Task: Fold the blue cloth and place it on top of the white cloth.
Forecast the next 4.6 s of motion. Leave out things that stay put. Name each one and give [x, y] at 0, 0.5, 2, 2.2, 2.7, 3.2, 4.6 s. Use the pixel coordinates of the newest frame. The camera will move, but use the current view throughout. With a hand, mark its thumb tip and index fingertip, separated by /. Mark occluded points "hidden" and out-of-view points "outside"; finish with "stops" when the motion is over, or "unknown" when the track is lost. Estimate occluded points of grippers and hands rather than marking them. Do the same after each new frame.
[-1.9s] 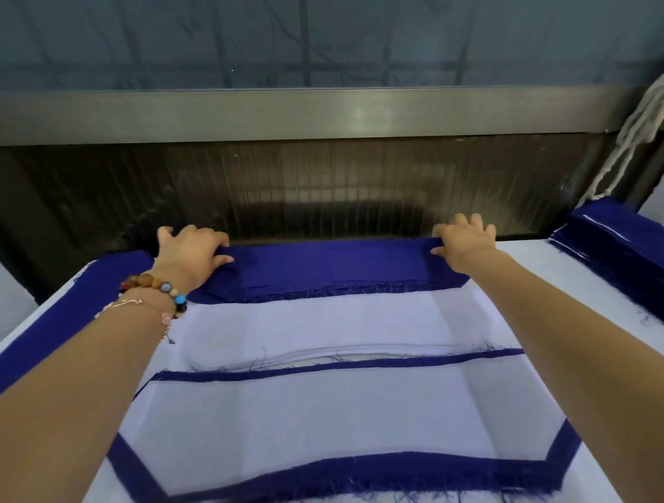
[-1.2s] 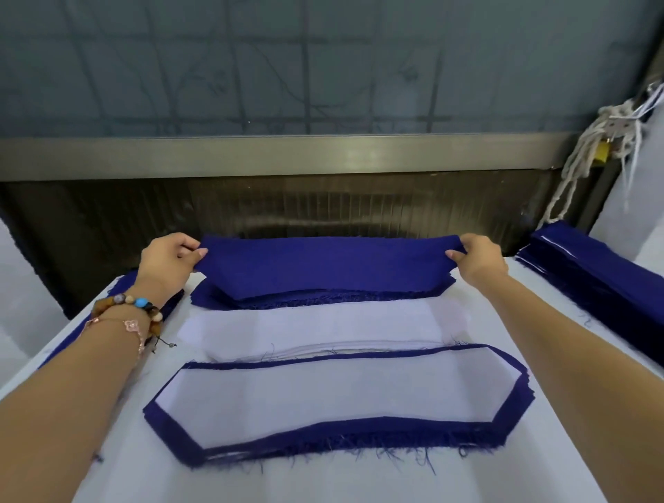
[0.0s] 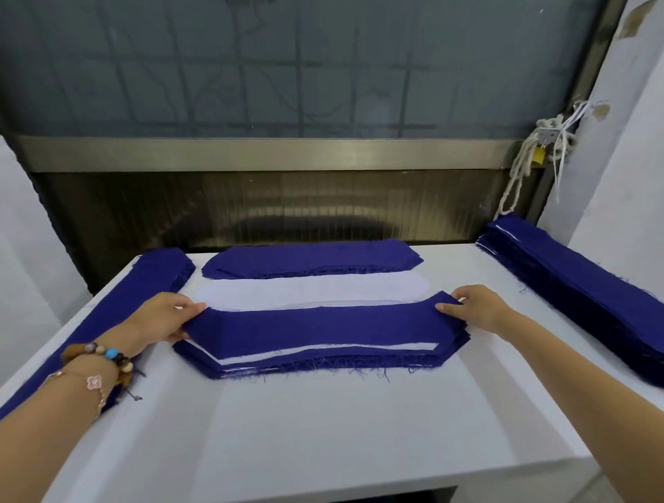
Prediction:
left hand: [206, 307]/[199, 320] [198, 316]/[194, 310] [271, 322]/[267, 323] [275, 331]/[268, 328] [278, 287]/[277, 292] [308, 253]/[309, 254] [314, 251]/[308, 242]
right hand: [436, 302]/[447, 305] [436, 307]/[443, 311] [393, 315]/[393, 316] [393, 321]/[396, 320] [373, 287]/[376, 287] [336, 253]/[330, 248] [326, 250]/[328, 250]

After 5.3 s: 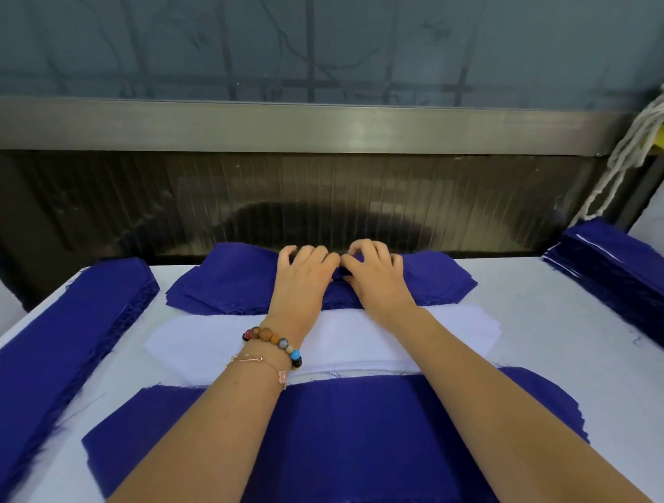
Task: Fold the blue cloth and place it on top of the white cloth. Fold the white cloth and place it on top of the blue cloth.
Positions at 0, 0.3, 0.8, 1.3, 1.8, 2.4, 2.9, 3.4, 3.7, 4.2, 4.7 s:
blue cloth piece: [334, 276] [332, 275] [331, 271] [344, 267] [354, 386] [351, 406] [350, 408] [348, 410] [347, 408] [344, 409] [344, 424]
left hand: [328, 273]/[334, 261] [291, 263]/[292, 252] [219, 256]/[218, 254] [174, 243]/[177, 230] [161, 372]/[106, 398] [175, 394]/[172, 371] [156, 392]/[152, 371] [144, 408]/[141, 384] [130, 415]/[140, 384] [217, 432]/[231, 389] [299, 321]/[306, 312]
right hand: [346, 270]/[342, 258] [388, 267]/[380, 252] [442, 250]/[441, 245] [511, 241]/[510, 237] [542, 336]/[563, 338] [517, 368]/[530, 362] [521, 372]/[540, 365] [541, 374]/[544, 374] [547, 374]/[543, 373] [500, 382]/[487, 377] [412, 320]/[407, 312]

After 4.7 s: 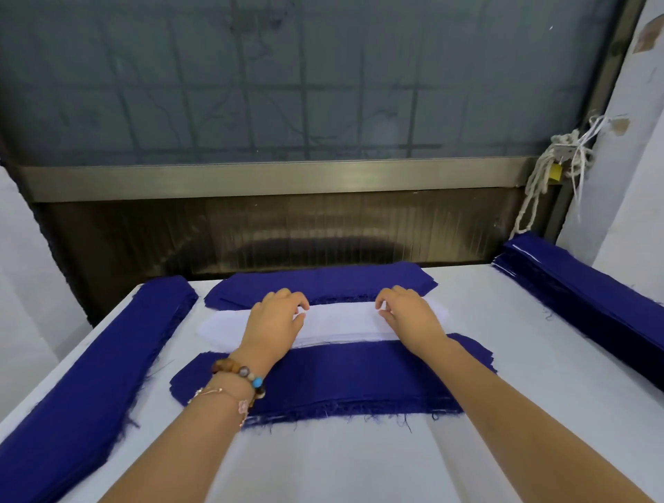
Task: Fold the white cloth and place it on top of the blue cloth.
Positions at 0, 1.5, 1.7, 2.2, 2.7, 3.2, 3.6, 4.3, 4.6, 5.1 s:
white cloth piece: [334, 320] [331, 321] [329, 323] [330, 310] [339, 367] stops
left hand: [303, 307]/[307, 302] [309, 310]/[299, 309] [259, 314]/[249, 316] [216, 300]/[215, 299] [225, 358]/[222, 351] [223, 357]/[214, 336] [281, 320]/[285, 306] [330, 306]/[326, 303] [334, 308]/[327, 307] [328, 308]/[322, 301]
right hand: [382, 306]/[378, 301] [364, 306]/[368, 298] [409, 300]/[411, 296] [443, 282]/[445, 274] [459, 342]/[463, 329] [460, 343]/[464, 325] [396, 315]/[392, 304] [347, 307]/[350, 301] stops

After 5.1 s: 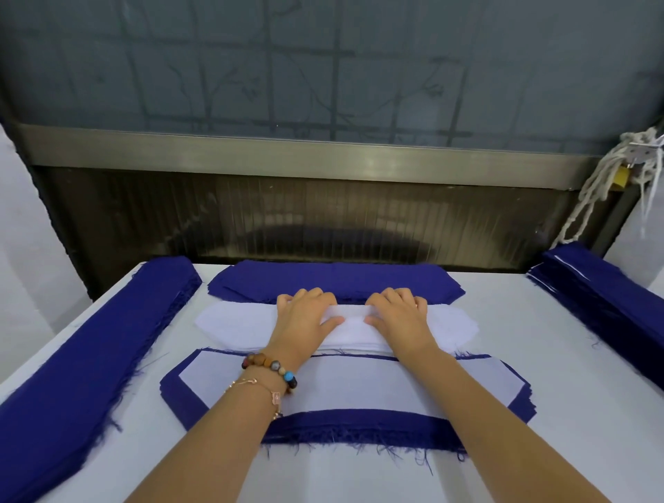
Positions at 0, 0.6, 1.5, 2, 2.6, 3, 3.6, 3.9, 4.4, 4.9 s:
white cloth piece: [347, 327] [350, 317] [356, 384] [346, 383] stops
blue cloth piece: [338, 280] [338, 280] [338, 280] [338, 280] [338, 280] [338, 280] [339, 279] [338, 278] [342, 277] [349, 259]
left hand: [342, 309]/[336, 301] [233, 287]/[229, 294] [219, 358]/[212, 337] [207, 366]/[215, 328] [297, 279]/[309, 269] [313, 263]/[309, 262] [325, 267]/[318, 269] [322, 267]/[321, 254] [300, 265]/[295, 256] [243, 236]/[235, 234]
right hand: [368, 311]/[368, 299] [474, 305]/[477, 297] [502, 371]/[505, 355] [503, 365]/[494, 350] [399, 290]/[386, 278] [363, 270]/[365, 259] [371, 273]/[367, 265] [369, 270]/[365, 262] [410, 271]/[409, 263] [459, 256]/[466, 264]

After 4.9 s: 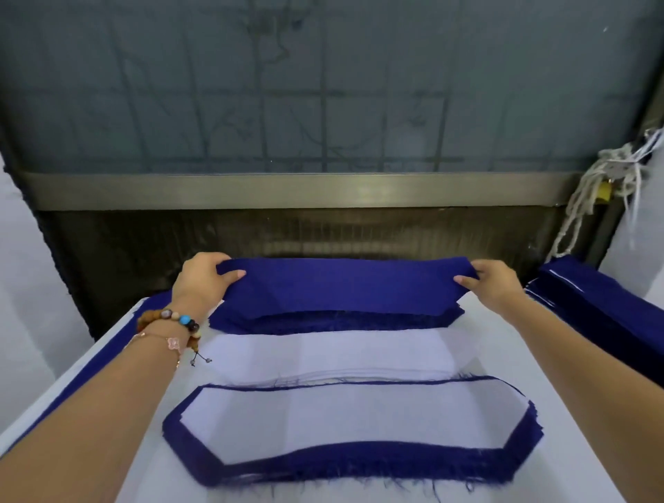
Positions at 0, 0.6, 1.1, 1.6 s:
blue cloth piece: [345, 286] [360, 409] [355, 420] [358, 421]
left hand: [241, 269]/[234, 266] [224, 378]/[206, 397] [188, 389]/[186, 376] [182, 395]/[191, 389]
right hand: [455, 276]/[462, 283] [506, 382]/[512, 384] [518, 398]/[518, 375] [526, 398]/[512, 396]

